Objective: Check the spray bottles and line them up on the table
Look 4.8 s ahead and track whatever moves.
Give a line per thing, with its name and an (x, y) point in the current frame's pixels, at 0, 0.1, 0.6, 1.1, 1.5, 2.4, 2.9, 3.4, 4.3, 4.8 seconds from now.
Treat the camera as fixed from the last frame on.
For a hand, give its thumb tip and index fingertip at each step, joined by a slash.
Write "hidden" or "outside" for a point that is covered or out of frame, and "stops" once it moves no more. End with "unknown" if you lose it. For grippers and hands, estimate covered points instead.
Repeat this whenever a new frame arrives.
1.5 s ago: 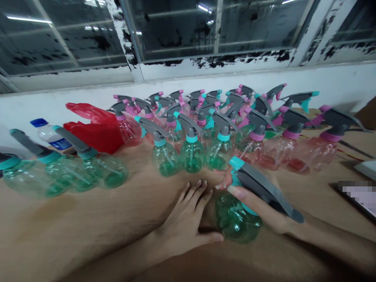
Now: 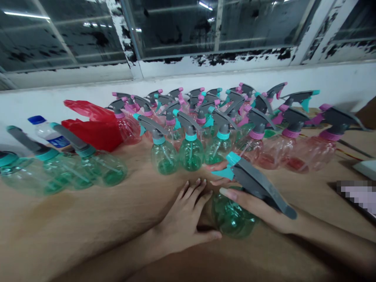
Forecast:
right hand: (223, 192)/(213, 172) (223, 193)/(212, 172) (222, 194)/(211, 168) (223, 192)/(213, 174) (227, 188)/(225, 190) (227, 192)/(217, 174) (226, 194)/(216, 176) (225, 194)/(215, 175) (226, 192)/(221, 185) (226, 190)/(217, 175)

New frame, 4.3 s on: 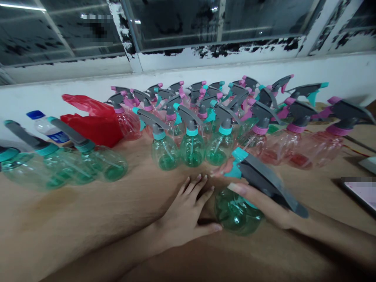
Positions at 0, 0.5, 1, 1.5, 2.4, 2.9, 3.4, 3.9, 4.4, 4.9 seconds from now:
right hand: (228, 187)/(222, 181) (228, 186)/(219, 171) (228, 185)/(216, 170) (230, 187)/(219, 169) (230, 189)/(220, 165) (228, 187)/(217, 172) unknown

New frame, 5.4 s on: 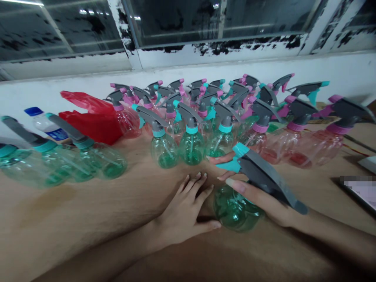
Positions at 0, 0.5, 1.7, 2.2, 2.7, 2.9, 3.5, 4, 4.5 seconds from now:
green spray bottle with grey and teal trigger: (242, 192) (242, 192) (246, 194) (246, 195) (246, 196) (235, 197) (134, 197) (124, 164) (130, 154)
green spray bottle with grey and teal trigger: (163, 143) (163, 143) (163, 143) (163, 143) (163, 143) (163, 143) (163, 143) (153, 148) (158, 148)
left hand: (222, 229)/(214, 186) (222, 228)/(213, 186) (221, 228)/(213, 186) (221, 227)/(214, 186) (221, 230)/(215, 186) (226, 243)/(215, 185) (145, 218)/(135, 184) (132, 177)/(117, 158) (135, 165)/(124, 151)
right hand: (228, 184)/(217, 165) (229, 184)/(222, 172) (227, 184)/(221, 168) (227, 186)/(221, 167) (227, 187)/(221, 168) (220, 191)/(209, 167) (113, 214)/(117, 163) (138, 131)/(152, 110) (150, 132)/(152, 115)

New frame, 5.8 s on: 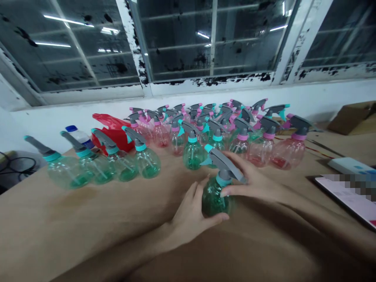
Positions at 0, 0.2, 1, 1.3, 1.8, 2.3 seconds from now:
green spray bottle with grey and teal trigger: (219, 188) (226, 189) (230, 184) (232, 182) (235, 182) (236, 182)
left hand: (225, 216)/(211, 178) (232, 219)/(218, 178) (220, 221)/(213, 182) (216, 213)/(212, 189) (212, 209)/(212, 189) (213, 210)/(212, 189)
right hand: (220, 191)/(215, 152) (212, 179)/(206, 156) (216, 166)/(209, 158) (218, 166)/(211, 157) (219, 167)/(209, 155) (220, 168)/(212, 160)

